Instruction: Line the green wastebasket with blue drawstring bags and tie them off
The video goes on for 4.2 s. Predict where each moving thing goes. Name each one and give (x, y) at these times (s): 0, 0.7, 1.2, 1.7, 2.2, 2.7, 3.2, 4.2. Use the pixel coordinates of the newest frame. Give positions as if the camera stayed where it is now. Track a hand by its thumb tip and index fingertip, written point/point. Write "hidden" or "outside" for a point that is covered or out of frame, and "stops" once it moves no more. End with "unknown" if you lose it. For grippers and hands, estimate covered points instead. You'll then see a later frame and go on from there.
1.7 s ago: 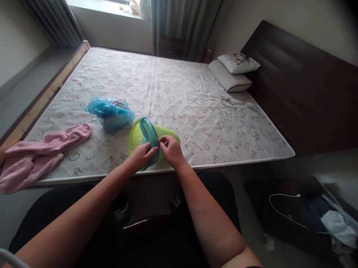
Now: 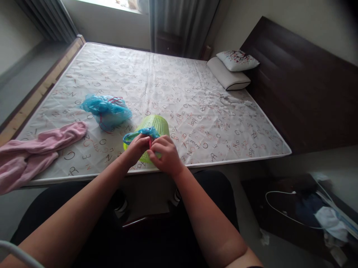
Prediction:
blue drawstring bag with scraps: (144, 136) (152, 139) (159, 138) (158, 138) (158, 139) (158, 142) (161, 138) (150, 133)
left hand: (152, 139)/(150, 140) (157, 138)/(156, 143) (143, 126)/(146, 126) (141, 134)/(143, 129) (148, 133)/(148, 128) (159, 147)/(156, 133) (131, 133)/(132, 128) (144, 133)/(151, 122)
right hand: (148, 149)/(152, 154) (164, 144)/(164, 143) (174, 136)/(176, 135) (174, 138)/(177, 135) (168, 139)/(169, 124) (167, 133)/(164, 132) (207, 123)/(209, 122) (143, 141)/(148, 137)

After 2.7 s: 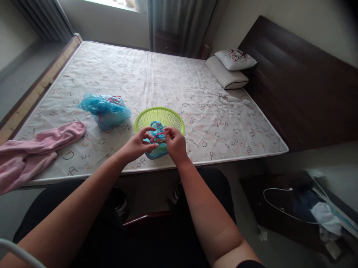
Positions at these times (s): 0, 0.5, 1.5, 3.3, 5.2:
blue drawstring bag with scraps: (157, 141) (161, 137) (149, 131) (153, 137) (153, 130)
left hand: (158, 146)/(156, 132) (130, 132)/(132, 127) (144, 131)/(150, 121) (126, 121)/(108, 130) (115, 121)/(118, 124)
right hand: (166, 131)/(163, 131) (206, 121)/(208, 121) (143, 140)/(147, 136) (135, 140)/(133, 139) (160, 138)/(158, 124)

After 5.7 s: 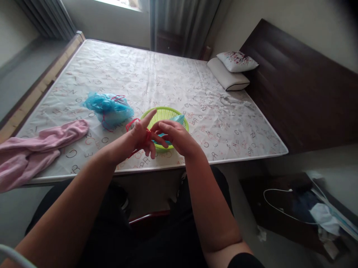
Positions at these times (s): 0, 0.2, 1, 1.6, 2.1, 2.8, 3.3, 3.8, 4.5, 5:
blue drawstring bag with scraps: (169, 128) (167, 126) (165, 129) (164, 131) (161, 136) (166, 130) (167, 130) (172, 128) (166, 130) (163, 144)
left hand: (141, 121)/(163, 115) (151, 130)/(166, 123) (123, 110)/(121, 107) (125, 107)/(124, 122) (150, 127)/(144, 140) (162, 139)/(158, 145) (120, 113)/(116, 113) (102, 106)/(107, 126) (119, 107)/(113, 93) (161, 132)/(156, 130)
right hand: (154, 126)/(152, 132) (149, 135)/(152, 138) (188, 109)/(191, 115) (186, 109)/(185, 113) (167, 118)/(169, 120) (154, 126)/(159, 132) (213, 107)/(205, 117) (228, 112)/(227, 115) (210, 110)/(208, 98) (159, 127)/(166, 107)

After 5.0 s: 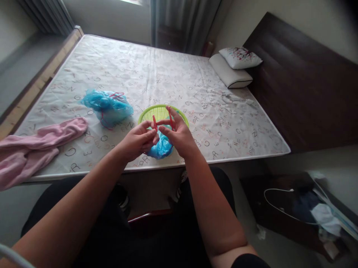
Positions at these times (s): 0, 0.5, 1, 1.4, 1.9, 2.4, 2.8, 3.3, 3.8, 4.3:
blue drawstring bag with scraps: (162, 144) (166, 139) (165, 135) (164, 141) (162, 138) (168, 143) (166, 136) (167, 136) (164, 131) (166, 132)
left hand: (159, 131)/(155, 129) (164, 137)/(163, 135) (174, 144)/(176, 140) (172, 141)/(174, 141) (184, 161)/(183, 166) (177, 146)/(179, 153) (171, 138)/(172, 144) (170, 135)/(172, 136) (163, 134)/(163, 136) (157, 131)/(161, 132)
right hand: (158, 125)/(166, 105) (179, 113)/(178, 107) (178, 115)/(176, 110) (170, 114)/(162, 113) (164, 119)/(161, 124) (169, 125)/(167, 122) (174, 139)/(173, 138) (175, 123)/(176, 129) (157, 141)/(160, 143) (163, 154)/(160, 155)

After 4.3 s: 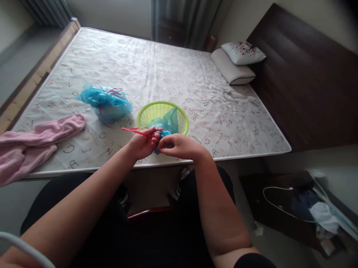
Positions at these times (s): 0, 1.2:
right hand: (161, 151)/(158, 153) (161, 125)/(156, 129)

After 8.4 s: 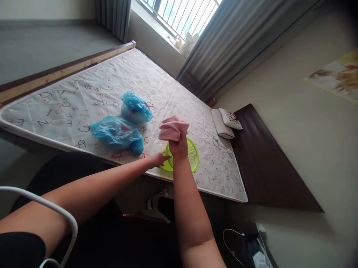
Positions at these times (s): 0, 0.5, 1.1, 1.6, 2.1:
pink towel: (173, 129) (150, 140) (158, 139) (152, 139) hidden
right hand: (178, 129)/(177, 126) (181, 161)/(184, 160) (196, 164)/(196, 166) (193, 163)/(193, 161) (191, 161)/(191, 159)

